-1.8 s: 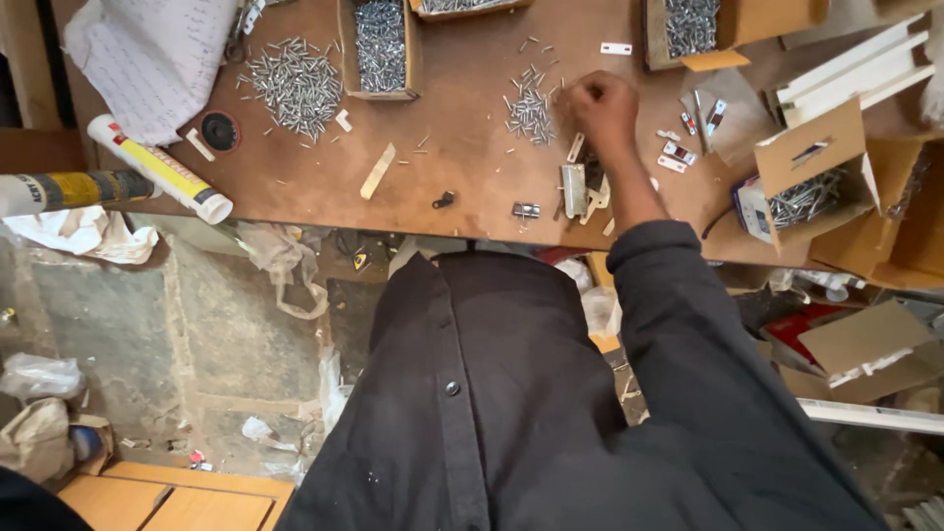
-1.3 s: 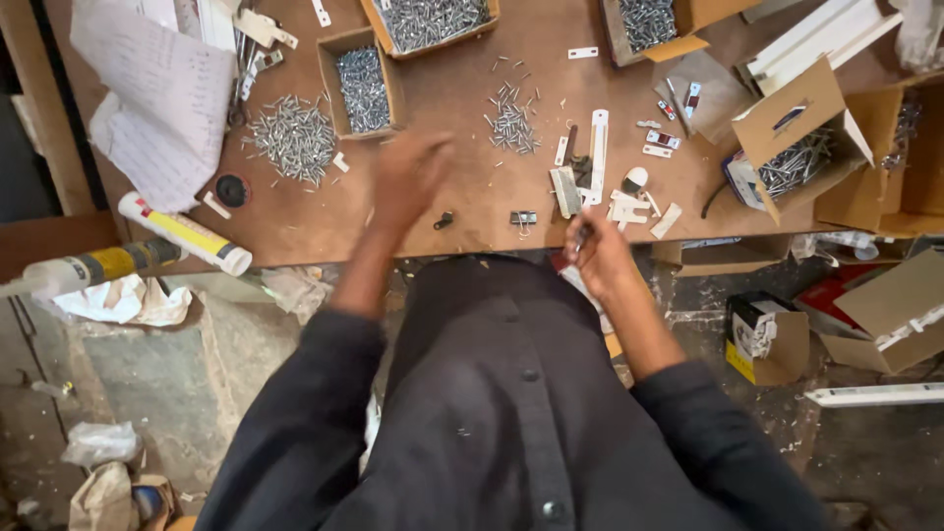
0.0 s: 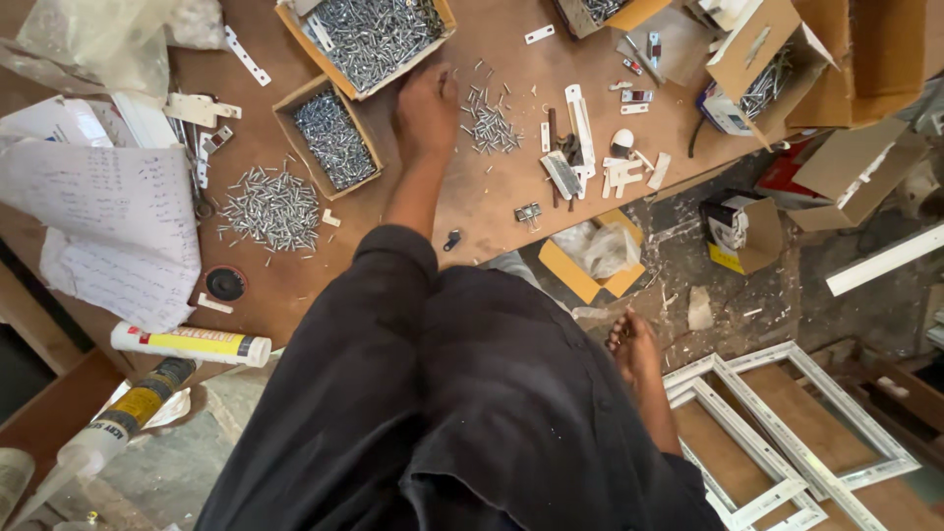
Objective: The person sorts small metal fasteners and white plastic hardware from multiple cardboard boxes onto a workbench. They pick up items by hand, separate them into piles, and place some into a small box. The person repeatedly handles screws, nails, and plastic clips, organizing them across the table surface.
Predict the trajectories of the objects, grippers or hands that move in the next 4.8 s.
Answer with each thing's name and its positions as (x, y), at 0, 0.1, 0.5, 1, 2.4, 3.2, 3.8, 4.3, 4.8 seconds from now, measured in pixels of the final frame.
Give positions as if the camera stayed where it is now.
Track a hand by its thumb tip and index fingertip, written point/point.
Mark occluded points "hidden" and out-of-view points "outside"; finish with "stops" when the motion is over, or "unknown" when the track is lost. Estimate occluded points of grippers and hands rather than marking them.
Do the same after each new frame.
cream plastic latch piece: (199, 109) (199, 109) (199, 109) hidden hidden hidden (192, 100) (205, 100) (231, 95)
small metal roller brackets: (212, 145) (212, 145) (212, 145) (212, 145) (212, 145) (212, 145) (196, 118) (181, 94) hidden
handful of small screws: (619, 332) (621, 323) (608, 273) (496, 209) (564, 202) (574, 229) (654, 261) (611, 276) (600, 278)
left hand: (450, 80)/(445, 66) (456, 72)/(452, 64) (482, 101)/(481, 94) (461, 181)/(478, 172) (306, 224)/(291, 212) (284, 177)/(255, 151) (222, 131)/(222, 111) (129, 65)/(156, 74) (212, 116)/(184, 104)
right hand: (631, 305)/(623, 317) (630, 298)/(623, 309) (624, 253)/(611, 260) (507, 188)/(491, 190) (544, 199)/(547, 197) (557, 233)/(556, 223) (636, 250)/(635, 245) (593, 269)/(595, 264) (585, 269)/(587, 263)

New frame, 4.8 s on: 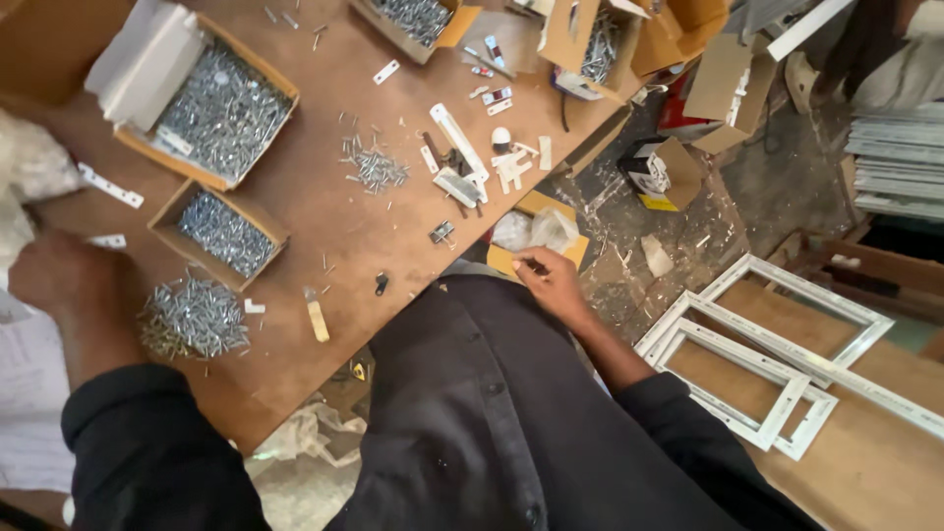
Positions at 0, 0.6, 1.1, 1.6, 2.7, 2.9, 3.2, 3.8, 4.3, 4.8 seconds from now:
cream plastic latch piece: (101, 229) (125, 213) outside hidden hidden hidden hidden hidden hidden hidden
small metal roller brackets: hidden hidden (448, 221) (451, 216) (483, 49) stops
handful of small screws: (534, 267) (500, 210) hidden hidden hidden hidden hidden hidden hidden hidden
left hand: (104, 252)/(70, 251) (132, 224)/(120, 206) (438, 218)/(423, 190) (453, 211)/(427, 191) (438, 276)/(425, 268) (430, 275)/(419, 266) (434, 259)/(422, 254) (441, 237)/(429, 229) (412, 222)/(400, 213) (270, 151)/(222, 123)
right hand: (517, 265)/(517, 258) (484, 212)/(477, 210) outside outside (477, 96)/(477, 85) (472, 144)/(470, 145) (475, 162)/(471, 163) (510, 93)/(506, 93) (519, 174)/(515, 179) (562, 209)/(556, 211)

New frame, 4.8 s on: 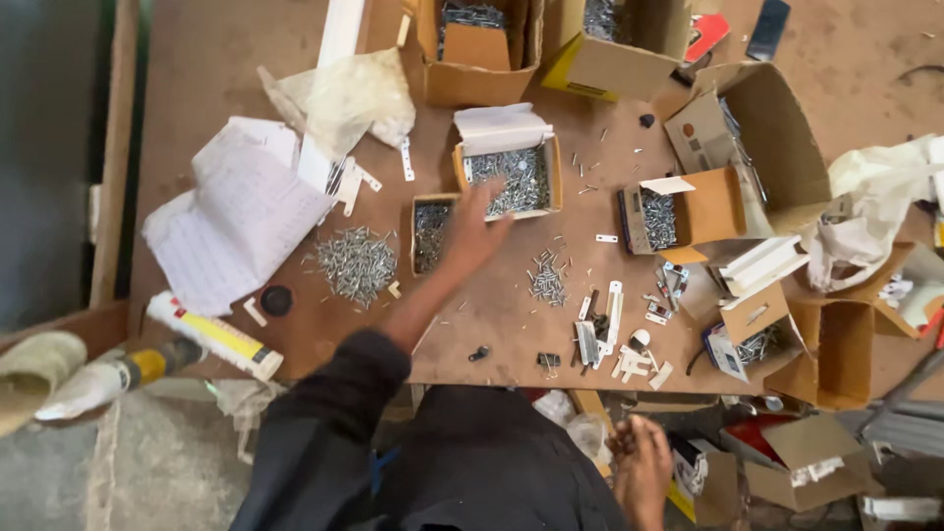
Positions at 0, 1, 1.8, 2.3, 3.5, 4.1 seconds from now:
handwritten paper sheets: (236, 221) (236, 221) (184, 254) (187, 253) (178, 245) (174, 254)
left hand: (507, 219)/(499, 184) (482, 89)/(495, 62) (265, 231)/(236, 206) (257, 182)/(241, 183) (243, 190)/(228, 159) (230, 168)/(216, 195)
right hand: (641, 424)/(634, 423) (627, 438)/(625, 436) (627, 420)/(624, 414) (625, 424)/(623, 420) (606, 414)/(606, 409) (587, 416)/(588, 414)

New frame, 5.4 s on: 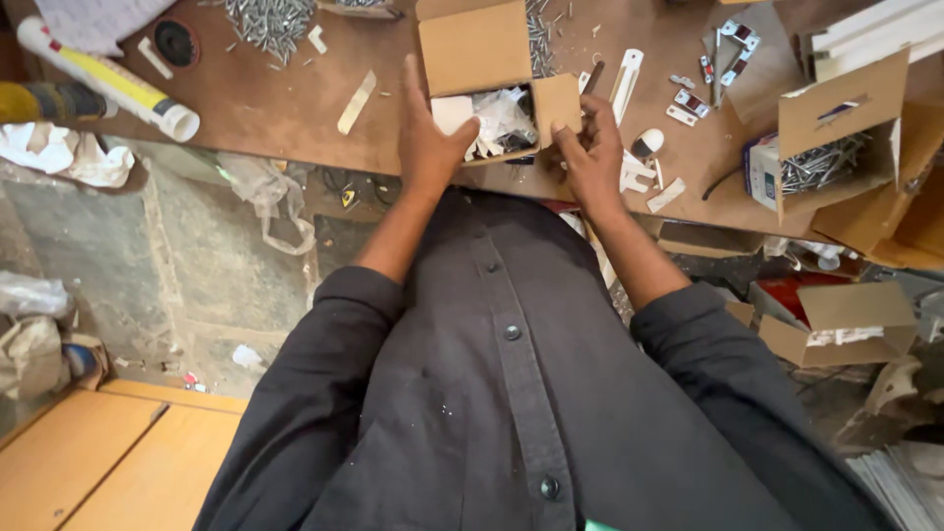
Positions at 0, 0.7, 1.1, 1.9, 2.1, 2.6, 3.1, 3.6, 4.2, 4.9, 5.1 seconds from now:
small clear plastic packet: (501, 118) (501, 118) (490, 129) (539, 94) (531, 101) (510, 104) hidden hidden hidden hidden hidden
small beige hardware fitting: hidden hidden hidden hidden hidden hidden hidden (550, 123) (577, 173) (568, 172) (565, 171)
left hand: (475, 119)/(405, 54) (415, 112)/(404, 53) (443, 127)/(441, 104) (477, 140)/(502, 112) (507, 133)/(539, 109) (481, 120)/(478, 117) (518, 115)/(518, 109) (501, 124)/(490, 119) (522, 132)/(518, 134) (476, 121)/(480, 118) (488, 133)/(483, 127)
right hand: (558, 126)/(574, 99) (567, 119)/(592, 85) (468, 152)/(471, 109) (561, 102)/(564, 86) (562, 131)/(560, 129) (533, 159)/(537, 140) (536, 133)/(544, 130) (557, 131)/(562, 122) (574, 167)/(575, 166) (524, 181)/(532, 147) (554, 168)/(563, 148)

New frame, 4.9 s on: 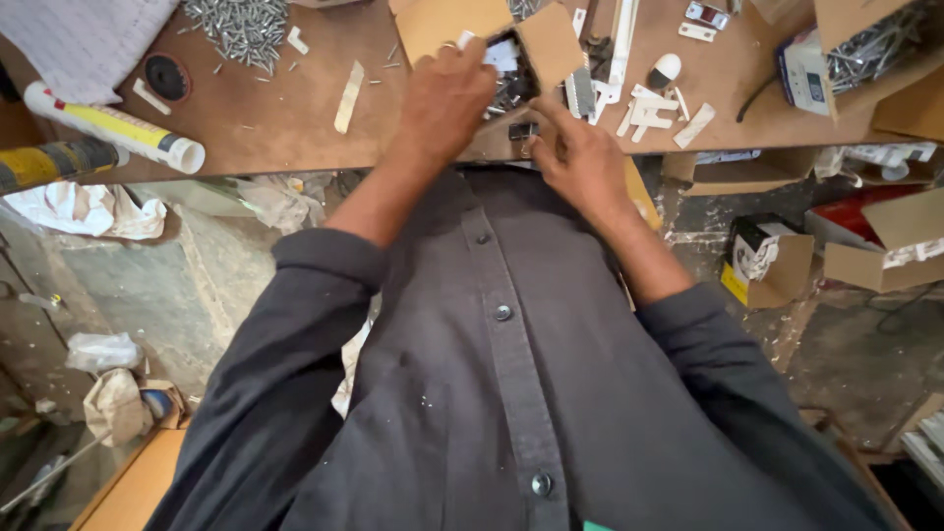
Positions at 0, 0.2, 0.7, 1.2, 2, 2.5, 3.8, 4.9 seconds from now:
small beige hardware fitting: (580, 123) (577, 123) (924, 66) hidden hidden hidden hidden hidden
small shiny metal fitting: hidden hidden hidden hidden (602, 124) (595, 143) (561, 99) outside
left hand: (473, 90)/(476, 86) (488, 100)/(481, 95) (484, 93)/(480, 98) (473, 81)/(482, 67) (513, 85)/(509, 87) (492, 81)/(491, 83) (504, 85)/(508, 83) (502, 112)/(499, 97)
right hand: (535, 143)/(537, 103) (564, 121)/(570, 99) outside outside (615, 95)/(604, 101) (608, 106)/(599, 109) (580, 63)/(557, 63) outside

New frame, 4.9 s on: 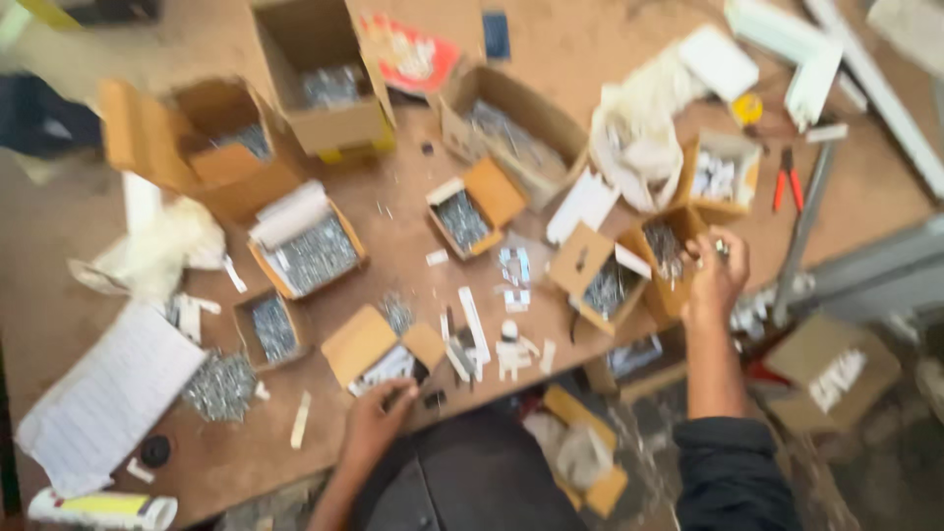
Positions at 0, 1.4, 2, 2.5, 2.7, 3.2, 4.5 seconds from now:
left hand: (414, 392)/(411, 383) (391, 390)/(395, 377) (424, 369)/(424, 366) (417, 376)/(417, 376) (412, 377)/(414, 373) (412, 377)/(414, 371) (401, 372)/(404, 369)
right hand: (703, 238)/(713, 228) (441, 418)/(423, 379) (446, 428)/(431, 379) (445, 400)/(444, 390) (442, 395)/(440, 386) (457, 374)/(455, 388) (482, 374)/(481, 383)

